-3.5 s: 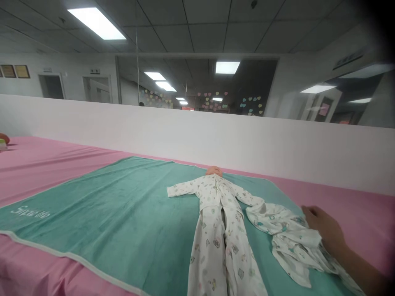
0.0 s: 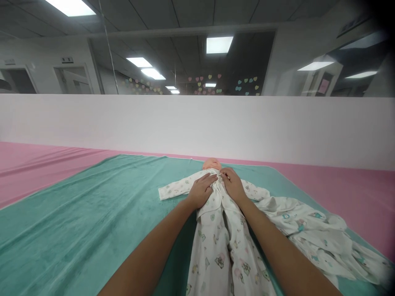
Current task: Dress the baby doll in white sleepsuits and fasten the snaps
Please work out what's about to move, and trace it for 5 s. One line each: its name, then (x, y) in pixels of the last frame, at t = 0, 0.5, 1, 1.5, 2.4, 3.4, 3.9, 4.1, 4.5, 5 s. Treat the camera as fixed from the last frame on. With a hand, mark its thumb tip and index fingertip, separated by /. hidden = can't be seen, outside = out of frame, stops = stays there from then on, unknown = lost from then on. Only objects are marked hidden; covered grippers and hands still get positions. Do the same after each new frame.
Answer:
white sleepsuit with small animal print: (218, 204) (219, 205) (218, 204) (218, 205) (217, 204) (221, 216) stops
left hand: (209, 189)/(219, 179) (209, 187)/(218, 178) (209, 187)/(218, 178) (209, 187)/(217, 178) (209, 186)/(214, 176) (214, 204)/(220, 193) (218, 213)/(224, 199) (218, 213)/(224, 201) (216, 213)/(221, 206) (215, 210)/(219, 208)
right hand: (224, 175)/(220, 176) (225, 177)/(222, 178) (221, 177)/(220, 176) (224, 178)/(218, 178) (224, 179)/(216, 181) (223, 188)/(217, 185) (227, 197)/(220, 194) (226, 194)/(221, 195) (223, 198)/(216, 190) (224, 196)/(217, 195)

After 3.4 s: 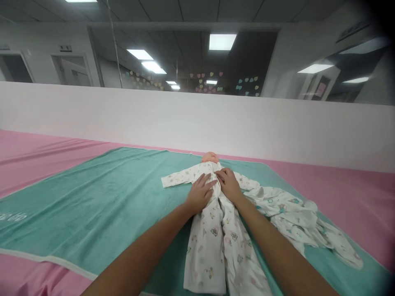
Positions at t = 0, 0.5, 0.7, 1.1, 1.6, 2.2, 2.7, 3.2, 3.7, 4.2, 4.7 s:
left hand: (212, 189)/(217, 181) (215, 195)/(220, 185) (215, 195)/(220, 187) (213, 195)/(218, 191) (212, 194)/(216, 192) stops
right hand: (220, 176)/(215, 174) (223, 183)/(217, 181) (222, 181)/(218, 182) (220, 184)/(214, 178) (220, 183)/(214, 182) (221, 183)/(215, 180) (219, 178)/(217, 180) (221, 178)/(217, 173) (221, 179)/(218, 175) (220, 179)/(218, 175) (220, 179)/(219, 178)

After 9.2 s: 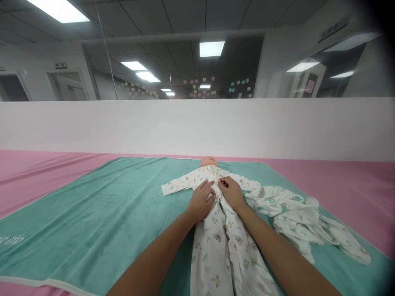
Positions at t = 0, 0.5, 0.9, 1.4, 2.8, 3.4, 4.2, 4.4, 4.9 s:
left hand: (213, 196)/(216, 198) (213, 196)/(216, 198) (213, 196)/(216, 198) (213, 196)/(216, 198) (213, 196)/(216, 198) (213, 196)/(216, 198) (214, 196)/(217, 193) (214, 196)/(219, 184) (214, 195)/(222, 180)

